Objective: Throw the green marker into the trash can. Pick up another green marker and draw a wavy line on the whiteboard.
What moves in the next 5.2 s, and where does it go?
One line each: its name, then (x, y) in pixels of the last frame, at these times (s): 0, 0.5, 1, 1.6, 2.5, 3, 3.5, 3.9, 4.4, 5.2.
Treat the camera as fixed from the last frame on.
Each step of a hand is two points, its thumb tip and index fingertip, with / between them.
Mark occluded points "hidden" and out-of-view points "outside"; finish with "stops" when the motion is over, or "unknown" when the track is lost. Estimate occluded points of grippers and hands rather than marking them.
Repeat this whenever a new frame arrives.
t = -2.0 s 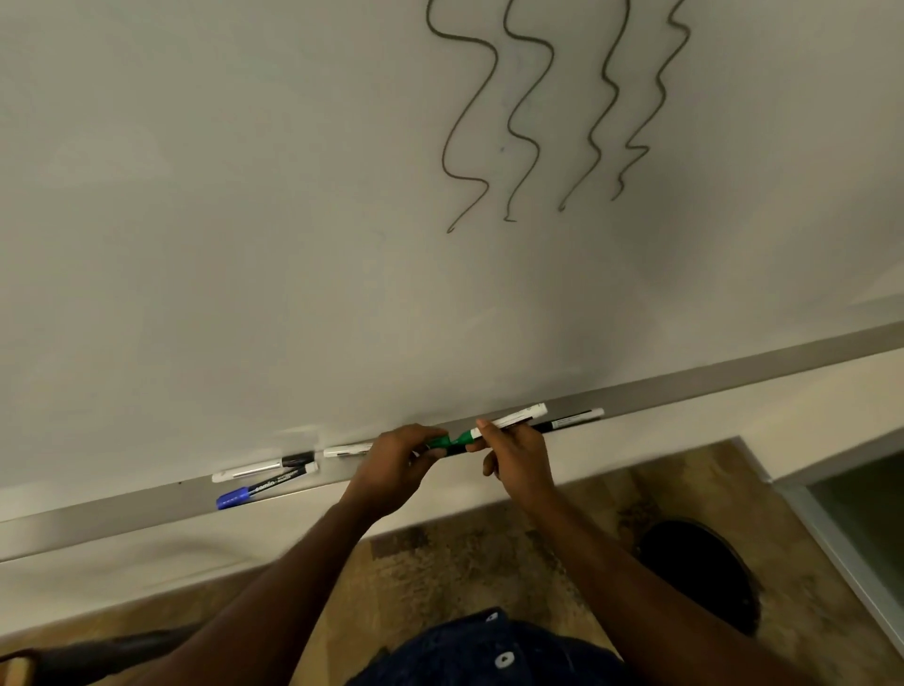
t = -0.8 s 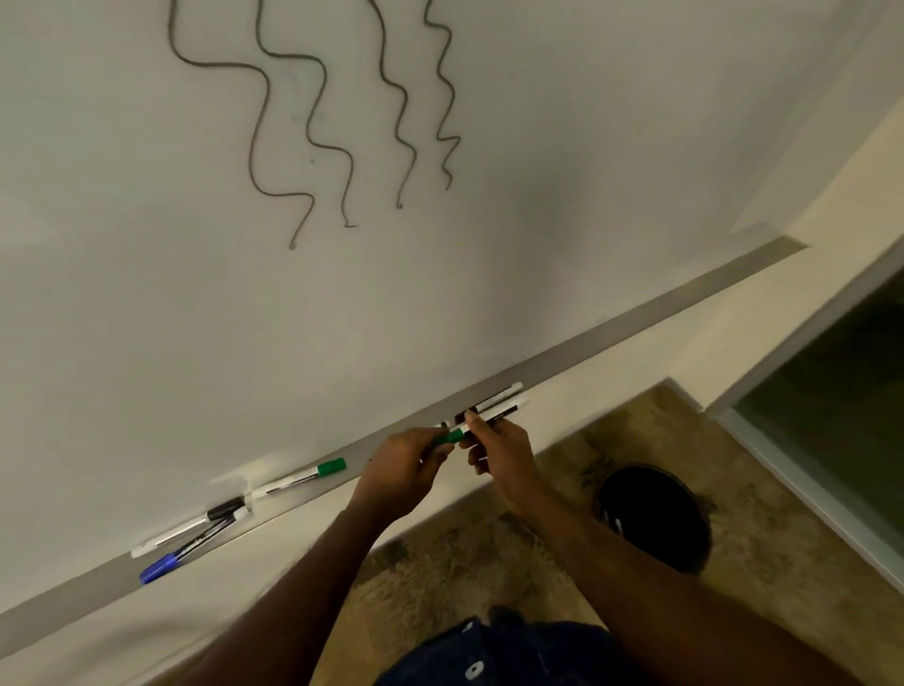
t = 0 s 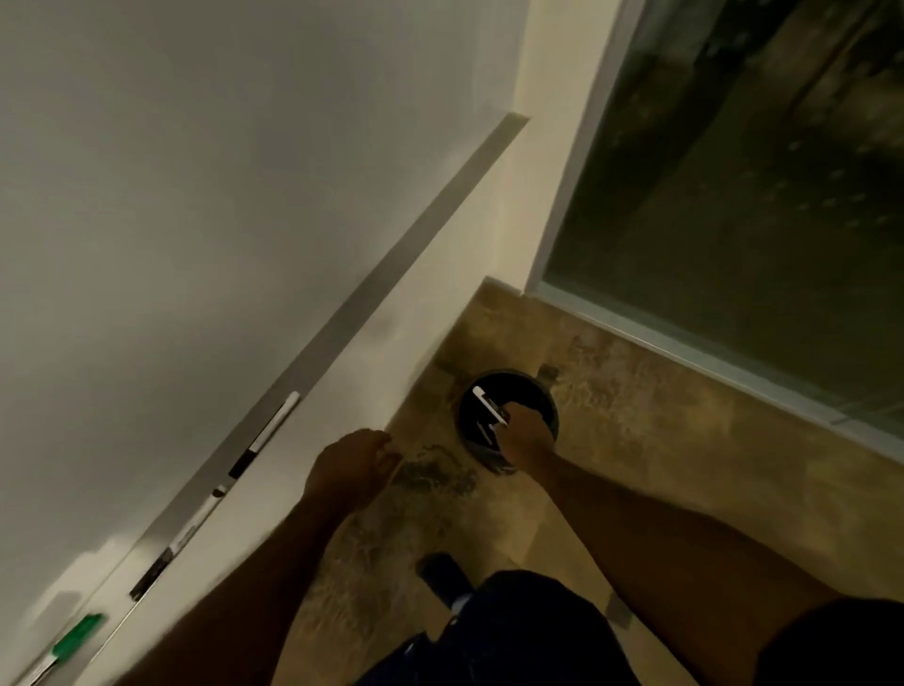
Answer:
green marker with white barrel: (492, 407) (512, 427) hidden hidden hidden hidden hidden hidden hidden hidden
green marker with white barrel: (47, 662) (47, 662) (47, 662) (47, 662) (70, 641) outside (57, 647) (96, 626) (131, 554) (29, 554)
left hand: (397, 447)/(391, 435) (448, 424)/(433, 408) (381, 499)/(361, 461) (246, 621)/(216, 589) outside outside outside outside/(65, 669) outside/(8, 655) (97, 666)/(90, 626)
right hand: (500, 423)/(501, 427) (532, 414)/(538, 378) (453, 470)/(451, 419) (325, 559)/(294, 515) (72, 641)/(84, 630) outside outside (32, 661)/outside (71, 585)/(62, 603) outside

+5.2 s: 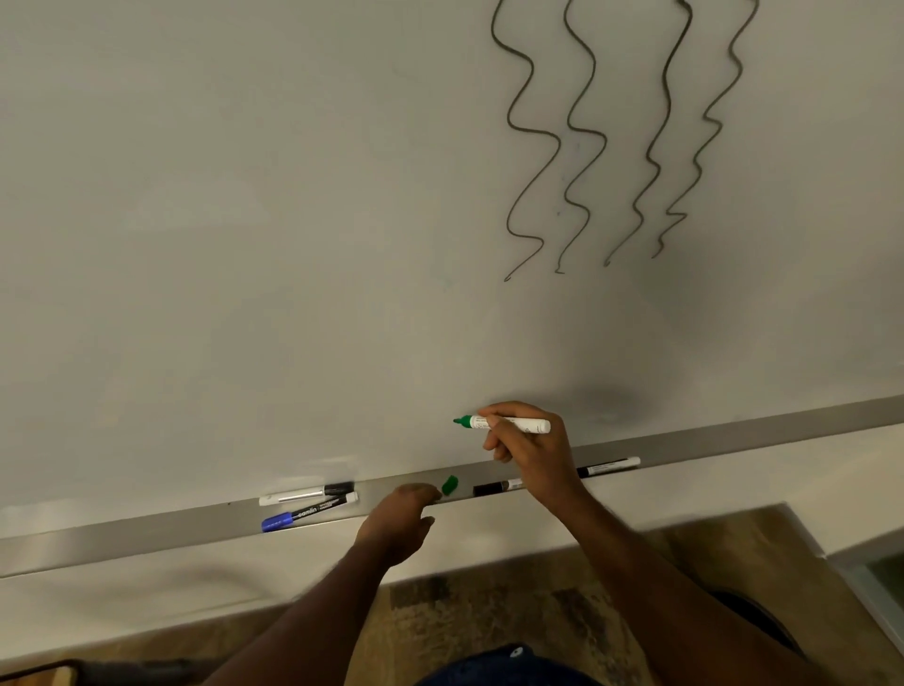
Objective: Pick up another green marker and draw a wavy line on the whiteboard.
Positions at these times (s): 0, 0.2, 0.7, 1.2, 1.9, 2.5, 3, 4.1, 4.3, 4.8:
green marker with white barrel: (503, 423) (501, 399) (467, 242) (449, 171) (504, 326) (481, 230) (491, 340) (543, 483) (548, 501) (564, 506)
green marker cap: (449, 485) (449, 485) (449, 485) (449, 485) (449, 485) (449, 485) (449, 485) (455, 490) (455, 487) (480, 475)
left hand: (434, 509)/(442, 483) (434, 506)/(440, 478) (377, 321)/(343, 251) (366, 191)/(307, 74) (365, 243)/(319, 156) (375, 274)/(326, 184) (381, 314)/(337, 237) (442, 483)/(446, 482) (455, 478)/(447, 479) (478, 481)/(481, 474)
right hand: (492, 416)/(479, 411) (487, 388)/(473, 385) (451, 244)/(445, 195) (432, 150)/(430, 85) (472, 328)/(473, 292) (456, 190)/(455, 138) (467, 322)/(466, 286) (542, 478)/(523, 477) (543, 493)/(525, 495) (566, 489)/(549, 492)

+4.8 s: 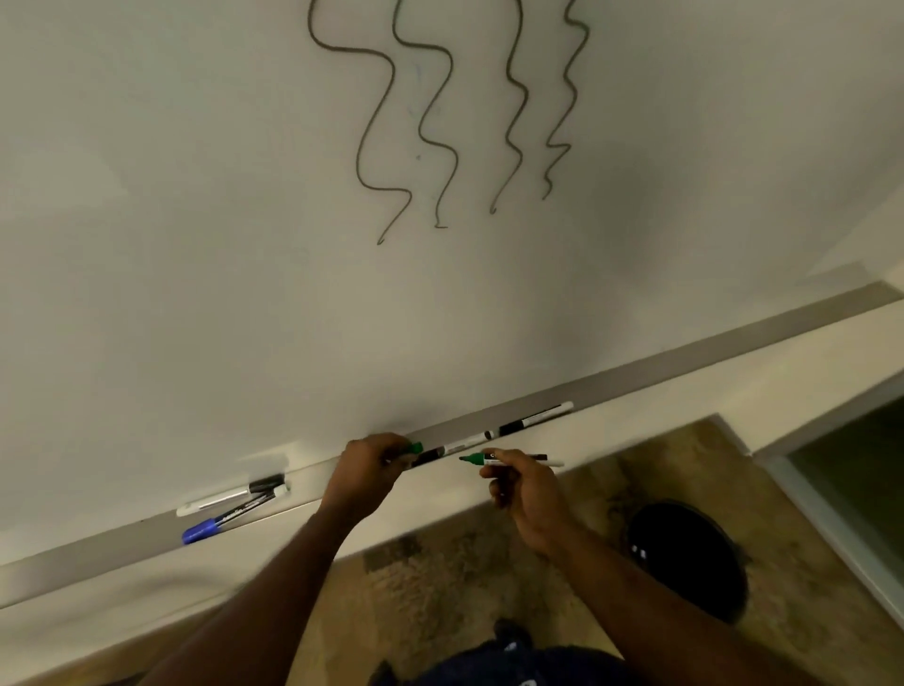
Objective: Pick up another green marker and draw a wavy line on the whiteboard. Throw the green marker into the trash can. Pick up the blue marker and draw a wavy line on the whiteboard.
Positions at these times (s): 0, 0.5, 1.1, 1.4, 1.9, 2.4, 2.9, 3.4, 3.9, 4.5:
green marker with white barrel: (511, 460) (503, 461) (546, 450) (580, 467) (666, 542) (665, 564) (665, 564) (665, 564) hidden hidden
green marker cap: (412, 450) (471, 467) (529, 458) (580, 475) (670, 534) (748, 585) hidden hidden hidden hidden
left hand: (410, 456)/(414, 449) (459, 470)/(466, 457) (516, 458)/(524, 459) (570, 474)/(574, 475) (645, 515)/(627, 511) (653, 517)/(636, 503) (651, 529)/(614, 491) (527, 543)/(495, 478) (412, 571)/(374, 503) (254, 552)/(221, 510)
right hand: (496, 452)/(480, 458) (498, 457)/(481, 461) (551, 448)/(538, 456) (604, 456)/(593, 470) (712, 560)/(713, 566) (783, 556)/(809, 541) (696, 579)/(722, 539) (582, 544)/(591, 494) (423, 551)/(438, 500) (333, 552)/(319, 495)

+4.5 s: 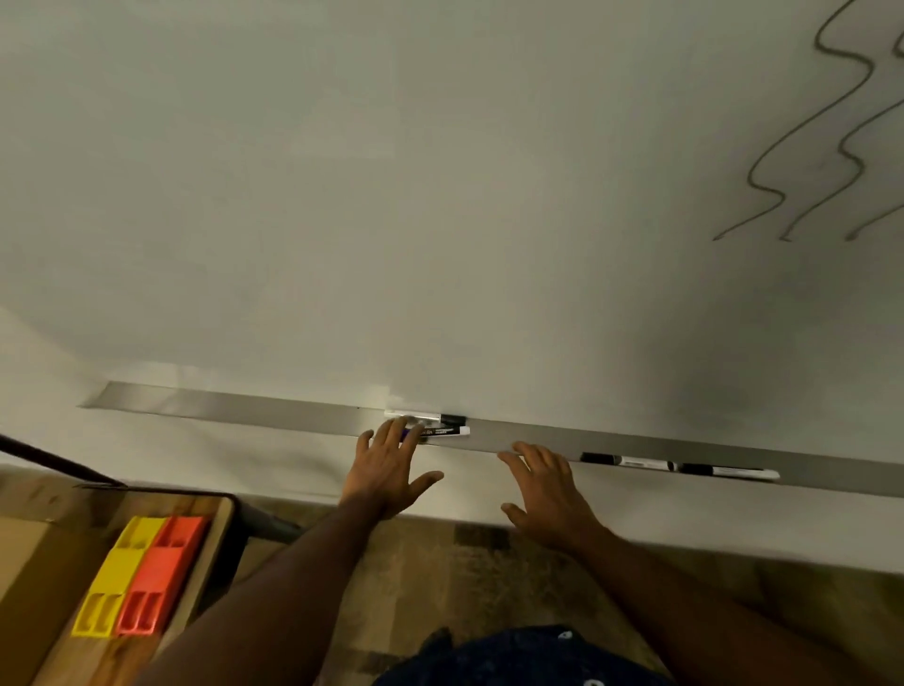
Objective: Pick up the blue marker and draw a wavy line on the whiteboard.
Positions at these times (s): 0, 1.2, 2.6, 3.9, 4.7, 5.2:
blue marker with white barrel: (428, 430) (474, 442) (582, 451) (630, 375) outside (736, 178)
left hand: (441, 468)/(418, 424) (458, 441)/(460, 433) (521, 437)/(532, 415) (536, 394)/(543, 370) (588, 90)/outside (582, 165)/(584, 65)
right hand: (500, 500)/(500, 447) (495, 462)/(504, 422) (582, 454)/(583, 460) (633, 381)/(627, 367) (794, 32)/outside (726, 205)/(759, 132)

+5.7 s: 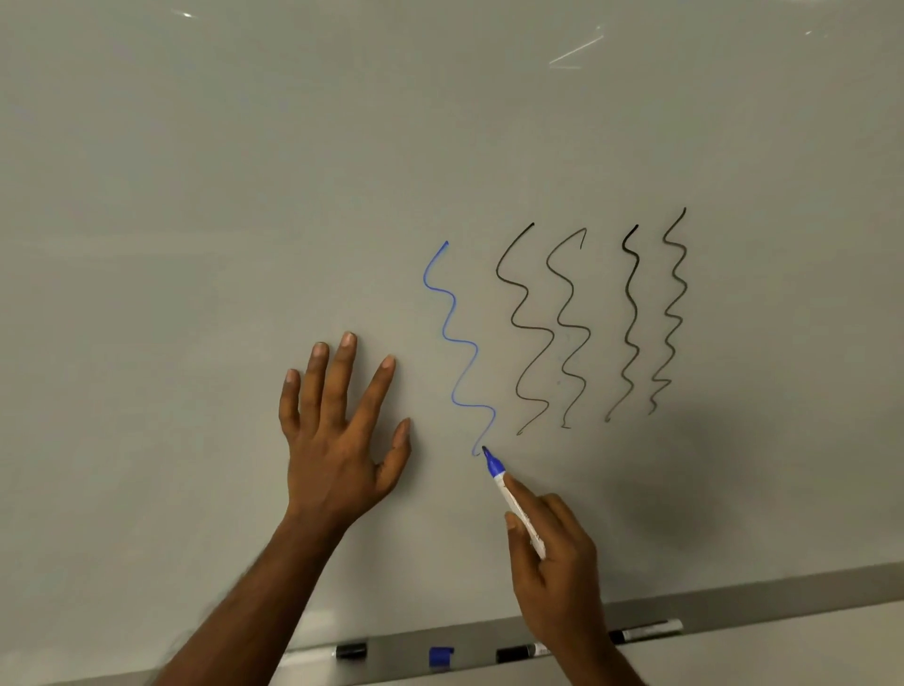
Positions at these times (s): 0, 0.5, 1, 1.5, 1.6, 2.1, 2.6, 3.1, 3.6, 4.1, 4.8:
blue marker with white barrel: (514, 504) (462, 343) (439, 361) (462, 439) (480, 442) (496, 510) (525, 552) (526, 596) (533, 671) (537, 672) (520, 669)
blue marker cap: (441, 656) (441, 656) (441, 656) (441, 656) (441, 656) (441, 656) (441, 656) (441, 656) (448, 652) (462, 648) (484, 643)
left hand: (400, 411)/(381, 354) (381, 382)/(353, 322) (384, 403)/(355, 342) (388, 432)/(357, 373) (391, 440)/(361, 382) (402, 478)/(372, 420) (416, 521)/(394, 463) (434, 657)/(440, 600) outside/(458, 643) outside/(450, 660) (472, 652)/(478, 612)
right hand: (506, 512)/(509, 472) (470, 354)/(468, 305) (454, 378)/(445, 332) (470, 457)/(461, 414) (480, 464)/(475, 421) (497, 526)/(490, 483) (517, 566)/(519, 530) (528, 611)/(521, 591) (535, 685)/(529, 664) (540, 684)/(533, 666) (523, 677)/(516, 656)

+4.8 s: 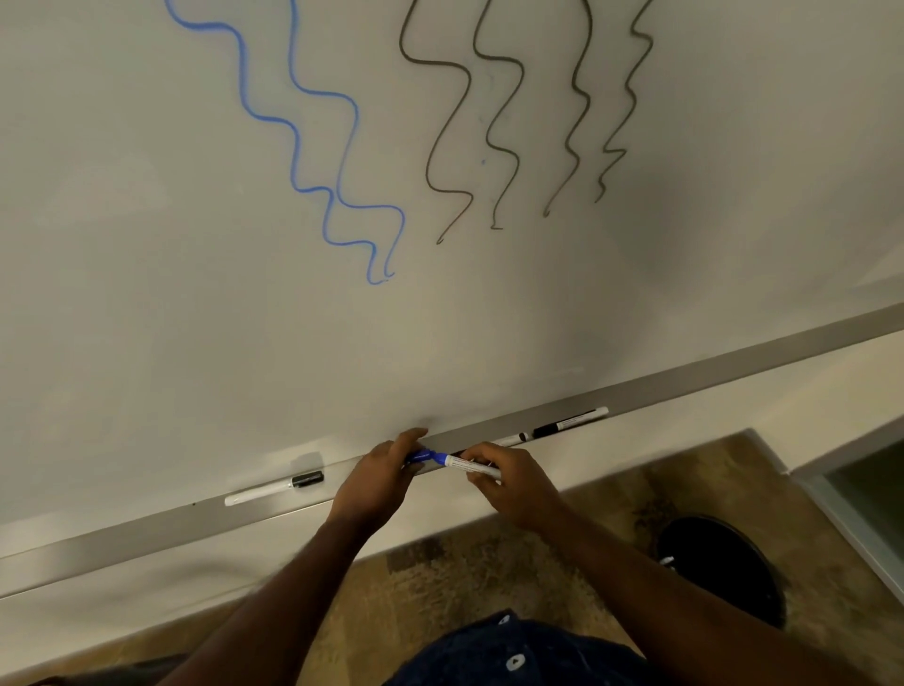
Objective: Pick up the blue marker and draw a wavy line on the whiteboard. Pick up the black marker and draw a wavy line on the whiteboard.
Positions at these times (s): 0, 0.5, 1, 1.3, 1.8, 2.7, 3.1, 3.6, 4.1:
blue marker with white barrel: (465, 465) (493, 448) (499, 434) (491, 453) (486, 430) (480, 432) (481, 433) (485, 437) (486, 439)
blue marker cap: (421, 455) (464, 451) (477, 436) (463, 452) (466, 432) (460, 435) (459, 438) (455, 446) hidden
left hand: (419, 460)/(422, 428) (462, 449)/(473, 446) (471, 438)/(482, 433) (457, 459)/(465, 451) (441, 442)/(452, 434) (439, 447)/(450, 441) (439, 449)/(445, 456) (422, 473)/(420, 441) (332, 495)/(337, 476)
right hand: (467, 471)/(461, 456) (486, 449)/(488, 441) (493, 434)/(495, 430) (512, 455)/(512, 444) (508, 425)/(507, 420) (513, 424)/(506, 429) (516, 429)/(508, 431) (501, 447)/(493, 429) (422, 473)/(413, 446)

